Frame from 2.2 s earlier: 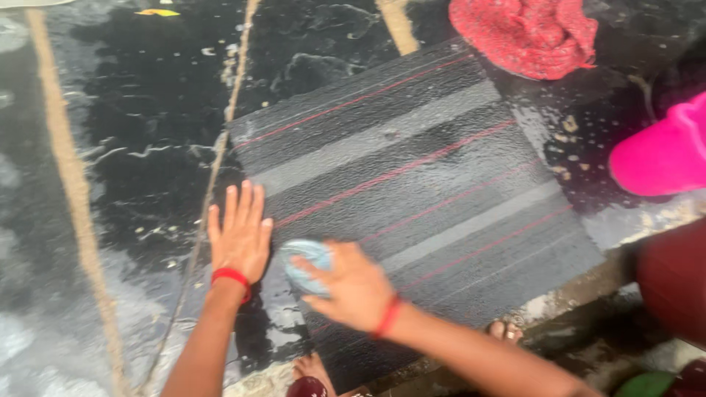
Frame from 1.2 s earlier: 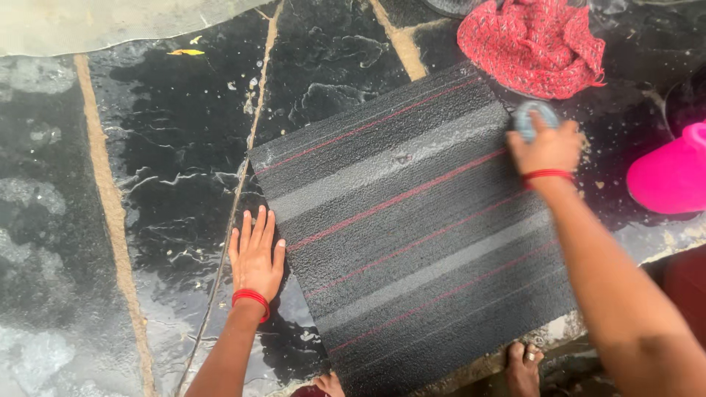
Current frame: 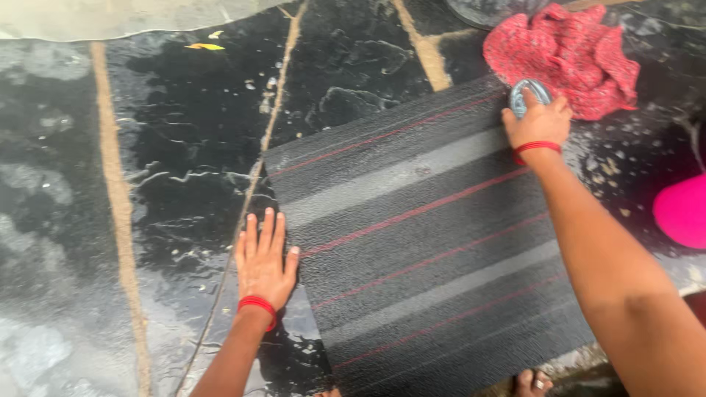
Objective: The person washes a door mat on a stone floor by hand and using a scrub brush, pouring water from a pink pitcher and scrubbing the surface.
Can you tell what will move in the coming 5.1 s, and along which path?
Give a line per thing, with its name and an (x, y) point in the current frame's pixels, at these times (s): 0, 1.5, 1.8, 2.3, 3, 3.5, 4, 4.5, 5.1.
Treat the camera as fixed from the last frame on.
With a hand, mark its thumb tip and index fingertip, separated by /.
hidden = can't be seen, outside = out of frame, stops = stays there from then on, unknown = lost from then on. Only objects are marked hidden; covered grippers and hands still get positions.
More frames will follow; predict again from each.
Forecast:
light blue scrub brush: (529, 101) (333, 137) (317, 282) (326, 205) (438, 124) (277, 175) (305, 151) (516, 74) (332, 308)
left hand: (297, 250)/(281, 215) (297, 247)/(279, 213) (259, 243)/(235, 209) (303, 246)/(283, 211) (297, 250)/(282, 212) (300, 250)/(281, 216) (301, 248)/(280, 212) (301, 249)/(280, 213) (269, 243)/(252, 208)
right hand: (482, 112)/(512, 82) (331, 163)/(324, 132) (340, 299)/(314, 277) (330, 234)/(322, 203) (429, 148)/(425, 124) (260, 183)/(290, 165) (295, 180)/(300, 152) (494, 87)/(512, 62) (365, 330)/(310, 281)

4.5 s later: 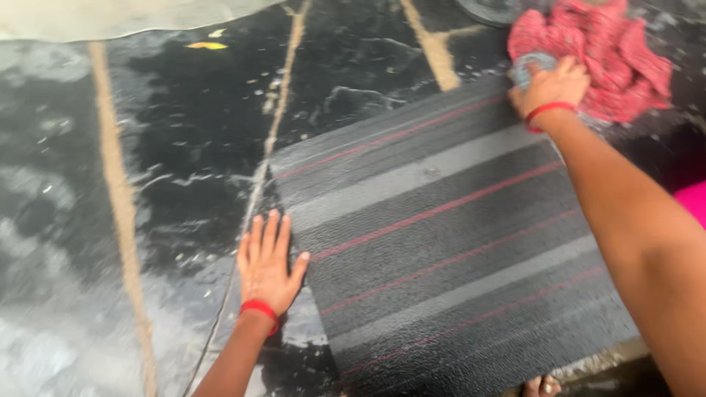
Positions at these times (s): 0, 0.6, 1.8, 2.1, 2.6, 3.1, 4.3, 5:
gray striped door mat: (447, 240) (447, 240) (447, 240) (447, 240) (447, 240) (447, 240) (437, 234) (429, 226)
light blue scrub brush: (535, 72) (337, 311) (541, 79) (251, 186) (540, 123) (488, 227) (484, 181) (459, 172)
left hand: (305, 250)/(284, 212) (272, 243)/(255, 207) (296, 248)/(285, 212) (301, 250)/(294, 217) (291, 245)/(287, 212) (290, 243)/(282, 211) (300, 196)/(277, 176) (284, 228)/(277, 198)
right hand: (511, 84)/(531, 58) (369, 333)/(315, 283) (495, 86)/(515, 51) (237, 198)/(231, 175) (487, 138)/(509, 114) (473, 253)/(480, 211) (472, 202)/(481, 163) (446, 194)/(465, 145)

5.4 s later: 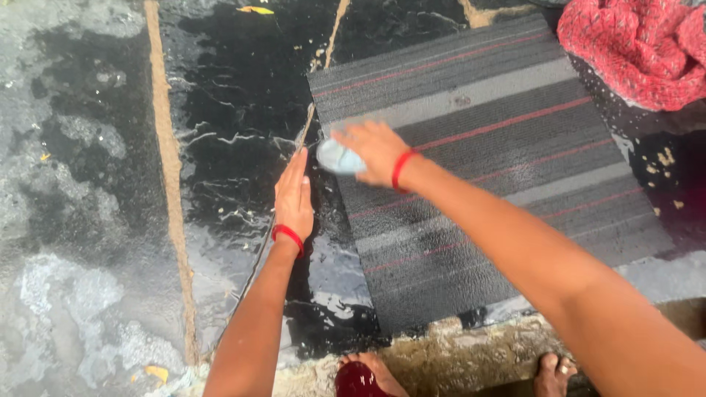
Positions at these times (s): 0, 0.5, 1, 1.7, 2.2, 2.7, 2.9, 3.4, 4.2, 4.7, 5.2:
gray striped door mat: (480, 171) (480, 171) (480, 171) (480, 171) (480, 171) (480, 171) (480, 171) (480, 171) (480, 171) (477, 167) (422, 181)
light blue scrub brush: (341, 156) (388, 225) (395, 211) (340, 128) (418, 287) (426, 194) (478, 338) (450, 105) (511, 179) (505, 179) (522, 142)
left hand: (303, 178)/(302, 151) (339, 196)/(339, 165) (335, 189)/(345, 165) (320, 186)/(316, 152) (381, 183)/(366, 149) (382, 187)/(372, 152) (381, 185)/(371, 150) (377, 185)/(368, 151) (364, 173)/(328, 144) (342, 144)/(325, 140) (288, 162)/(258, 140)
right hand: (354, 176)/(327, 129) (414, 240)/(379, 192) (424, 222)/(395, 188) (360, 144)/(338, 104) (448, 285)/(410, 260) (452, 213)/(424, 170) (507, 325)/(452, 290) (469, 132)/(452, 83) (525, 204)/(508, 152) (520, 205)/(498, 153) (539, 170)/(516, 111)

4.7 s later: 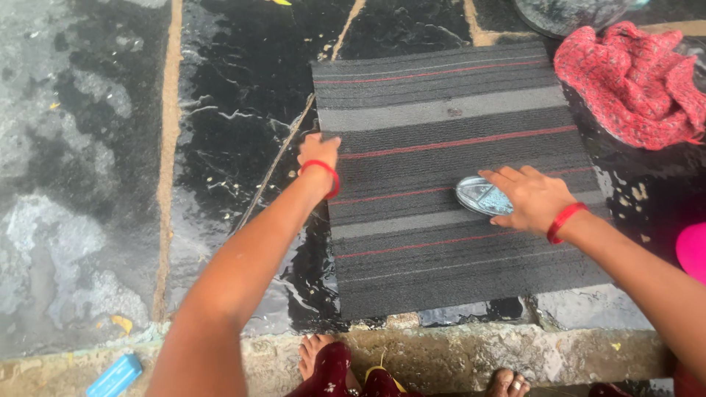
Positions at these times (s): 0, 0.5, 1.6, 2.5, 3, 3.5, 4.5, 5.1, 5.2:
gray striped door mat: (458, 179) (403, 182) (406, 174) (406, 174) (406, 174) (406, 174) (414, 185) (472, 222) (472, 222)
light blue scrub brush: (484, 195) (504, 163) (448, 134) (499, 105) (529, 249) (483, 255) (533, 177) (493, 139) (405, 142)
left hand: (340, 139)/(325, 134) (285, 146)/(260, 121) (391, 173)/(391, 141) (397, 175)/(398, 144) (393, 174)/(393, 142) (391, 176)/(392, 144) (280, 125)/(262, 122) (344, 166)/(335, 128) (343, 168)/(334, 133)
right hand: (494, 222)/(481, 170) (516, 192)/(503, 133) (466, 158)/(450, 123) (507, 132)/(501, 82) (544, 277)/(512, 214) (508, 275)/(477, 225) (523, 174)/(534, 159) (474, 163)/(498, 123) (394, 172)/(400, 138)

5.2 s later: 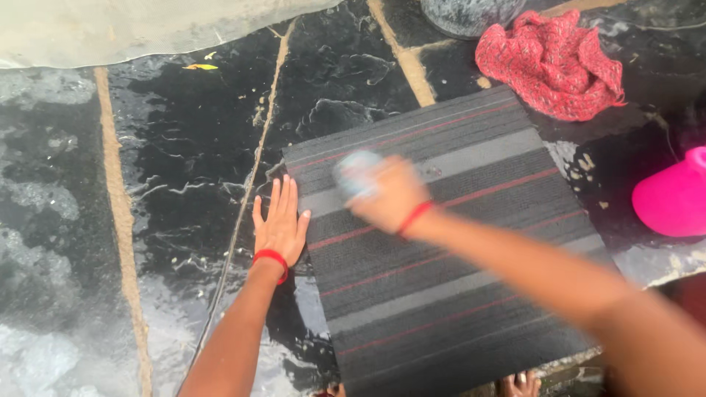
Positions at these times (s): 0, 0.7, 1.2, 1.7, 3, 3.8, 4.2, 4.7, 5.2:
light blue scrub brush: (360, 178) (366, 127) (338, 142) (444, 92) (366, 185) (372, 120) (299, 179) (492, 91) (364, 128)
left hand: (307, 215)/(291, 183) (304, 213)/(289, 182) (305, 213)/(290, 182) (301, 210)/(291, 179) (307, 214)/(294, 177) (307, 214)/(284, 178) (316, 216)/(275, 172) (313, 219)/(269, 174) (319, 217)/(278, 174)
right hand: (356, 209)/(354, 175) (359, 156)/(371, 126) (338, 180)/(335, 143) (426, 122)/(434, 92) (372, 218)/(369, 170) (358, 151)/(356, 117) (313, 192)/(303, 161) (469, 107)/(481, 105) (354, 153)/(373, 125)

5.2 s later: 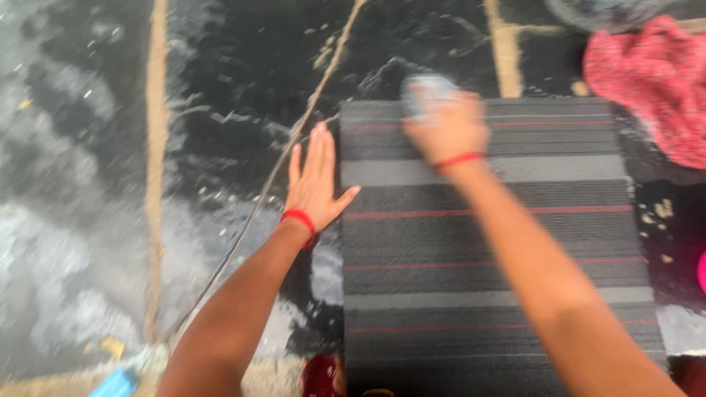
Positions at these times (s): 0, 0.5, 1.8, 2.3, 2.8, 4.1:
light blue scrub brush: (430, 100) (335, 133) (499, 152) (603, 170) (606, 153) (676, 190)
left hand: (358, 189)/(327, 133) (360, 193)/(328, 134) (367, 202)/(364, 156) (364, 185)/(361, 143) (359, 182)/(362, 144) (362, 165)/(367, 129)
right hand: (412, 127)/(441, 100) (339, 156)/(341, 118) (486, 177)/(497, 151) (566, 194)/(597, 171) (575, 158)/(592, 151) (656, 237)/outside

